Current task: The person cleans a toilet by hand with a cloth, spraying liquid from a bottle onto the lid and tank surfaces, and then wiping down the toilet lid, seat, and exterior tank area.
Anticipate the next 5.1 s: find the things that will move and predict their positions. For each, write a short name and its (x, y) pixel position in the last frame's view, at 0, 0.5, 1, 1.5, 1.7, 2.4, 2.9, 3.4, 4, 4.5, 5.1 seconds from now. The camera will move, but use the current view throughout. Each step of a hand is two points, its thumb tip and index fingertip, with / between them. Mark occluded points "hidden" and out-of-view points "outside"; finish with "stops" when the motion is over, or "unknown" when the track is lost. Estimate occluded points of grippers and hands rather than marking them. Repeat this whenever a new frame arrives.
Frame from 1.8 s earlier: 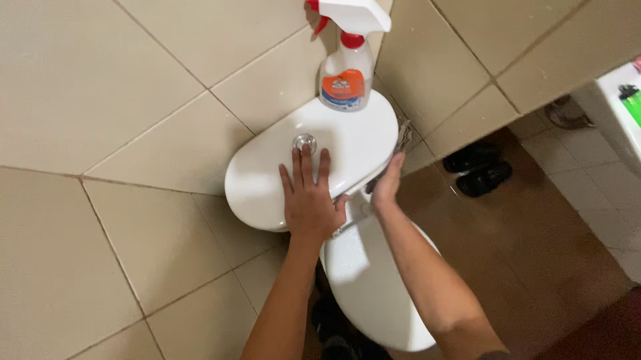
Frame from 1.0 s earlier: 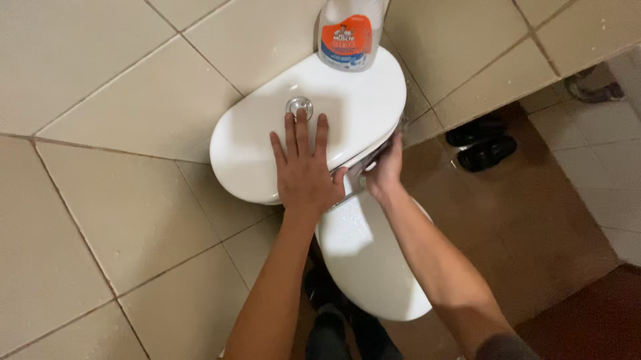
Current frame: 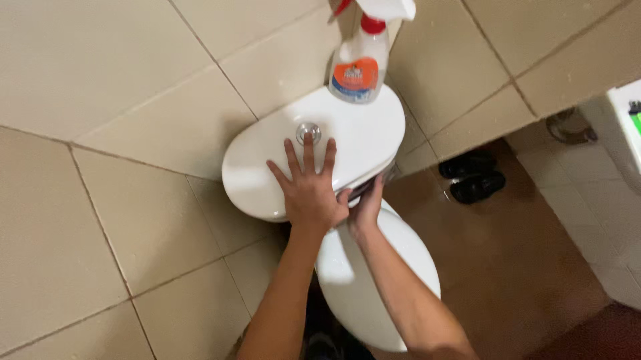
gray and pink cleaning cloth: (365, 188) (365, 185) (370, 196) (357, 183) (335, 191) (246, 186) (250, 178) (279, 187) (308, 196) (332, 235) (432, 256)
left hand: (347, 194)/(330, 142) (346, 191)/(327, 140) (351, 185)/(329, 133) (327, 174)/(312, 139) (302, 228)/(290, 214) (247, 186)/(241, 179) (246, 173)/(249, 167) (252, 181)/(258, 172) (291, 190)/(293, 185) (320, 248)/(311, 231) (371, 273)/(355, 242)
right hand: (383, 174)/(371, 163) (388, 172)/(374, 161) (390, 151)/(376, 148) (383, 179)/(353, 172) (394, 181)/(353, 175) (293, 163)/(293, 130) (290, 158)/(287, 126) (288, 158)/(284, 127) (283, 156)/(281, 123) (372, 199)/(372, 186) (405, 269)/(411, 232)

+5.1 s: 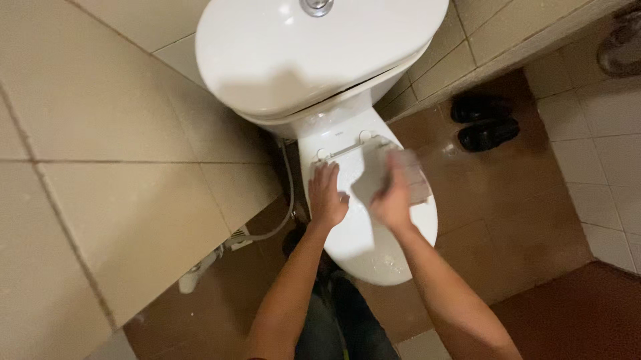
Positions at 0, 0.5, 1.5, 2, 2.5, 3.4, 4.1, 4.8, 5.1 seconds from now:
gray and pink cleaning cloth: (407, 178) (365, 141) (352, 130) (309, 143) (357, 122) (345, 130) (369, 182) (381, 213) (361, 202)
left hand: (349, 195)/(336, 163) (355, 209)/(331, 166) (354, 202)/(327, 160) (359, 201)/(319, 164) (357, 202)/(326, 159) (355, 208)/(323, 167) (351, 213)/(328, 166) (329, 218)/(328, 172) (324, 203)/(330, 179)
right hand: (379, 188)/(391, 153) (344, 159)/(352, 134) (349, 142)/(346, 125) (315, 163)/(303, 153) (357, 142)/(356, 131) (337, 145)/(333, 126) (356, 208)/(364, 178) (359, 214)/(382, 192) (336, 207)/(356, 184)

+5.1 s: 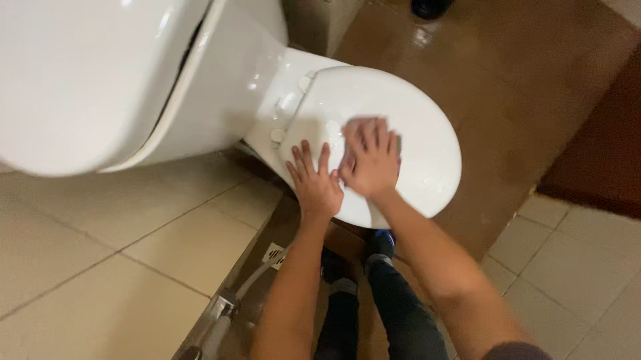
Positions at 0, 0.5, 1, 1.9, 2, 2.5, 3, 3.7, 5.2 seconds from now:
gray and pink cleaning cloth: (367, 142) (417, 128) (437, 148) (388, 109) (369, 117) (422, 138) (325, 84) (423, 148) (403, 203)
left hand: (334, 171)/(322, 144) (337, 175)/(328, 148) (338, 177)/(329, 150) (339, 177)/(328, 150) (337, 178)/(326, 152) (339, 177)/(328, 150) (341, 169)/(332, 145) (335, 172)/(325, 153) (334, 188)/(319, 161)
right hand: (347, 166)/(348, 129) (386, 148)/(405, 113) (420, 151)/(446, 120) (369, 120)/(393, 83) (351, 138)/(363, 97) (412, 130)/(445, 110) (304, 100)/(311, 71) (401, 155)/(426, 120) (381, 214)/(392, 188)

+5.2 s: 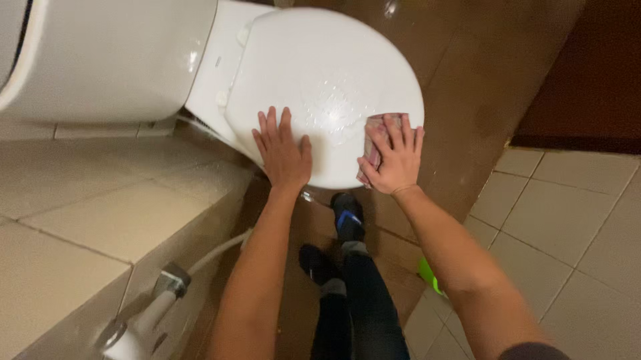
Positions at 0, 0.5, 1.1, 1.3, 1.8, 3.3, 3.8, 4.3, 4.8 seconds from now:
gray and pink cleaning cloth: (383, 143) (355, 124) (316, 83) (361, 102) (285, 46) outside (204, 61) (172, 103) (258, 169)
left hand: (306, 135)/(285, 106) (301, 126)/(274, 96) (300, 128)/(286, 103) (297, 129)/(285, 104) (299, 123)/(279, 101) (298, 111)/(276, 90) (286, 113)/(268, 100) (257, 182)/(236, 175) (252, 204)/(235, 193)
right hand: (361, 159)/(368, 128) (334, 142)/(345, 104) (302, 105)/(308, 60) (339, 124)/(349, 87) (279, 86)/(265, 44) outside (196, 86)/(178, 48) (200, 141)/(161, 122) (282, 200)/(268, 189)

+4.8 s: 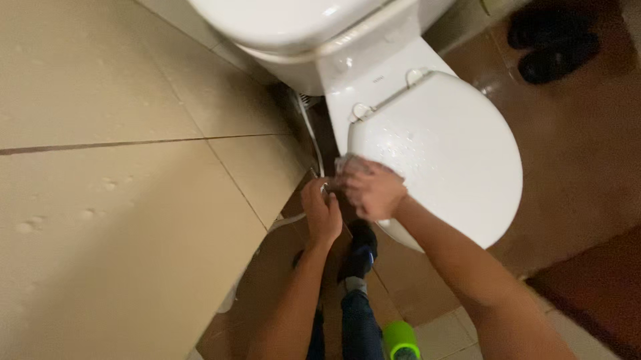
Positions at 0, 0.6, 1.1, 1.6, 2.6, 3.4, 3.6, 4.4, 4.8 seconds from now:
gray and pink cleaning cloth: (356, 174) (452, 201) (474, 126) (480, 109) (416, 134) (387, 163) (414, 130) (436, 115) (362, 114)
left hand: (331, 195)/(326, 178) (388, 157)/(392, 127) (395, 147)/(395, 116) (402, 138)/(401, 109) (403, 153)/(398, 120) (401, 188)/(411, 156) (425, 157)/(442, 128) (443, 145)/(466, 116) (377, 129)/(376, 96)
right hand: (358, 209)/(349, 193) (425, 205)/(449, 186) (443, 128)/(473, 104) (454, 116)/(483, 89) (416, 142)/(426, 117) (411, 183)/(445, 165) (411, 185)/(442, 166) (424, 187)/(451, 169) (423, 189)/(451, 171)

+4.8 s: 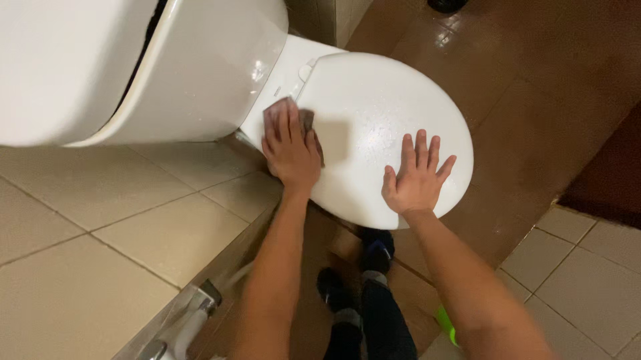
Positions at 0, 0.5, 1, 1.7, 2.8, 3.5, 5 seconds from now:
gray and pink cleaning cloth: (288, 127) (377, 178) (432, 196) (397, 58) (286, 100) (323, 232) hidden
left hand: (312, 132)/(291, 103) (375, 186)/(392, 162) (339, 143)/(332, 114) (341, 136)/(330, 108) (290, 155)/(282, 152) (290, 209)/(277, 194) unknown
right hand: (390, 168)/(410, 136) (399, 172)/(410, 153) (397, 198)/(424, 168) (381, 37)/(401, 46) (267, 132)/(262, 98) (316, 204)/(313, 189) unknown

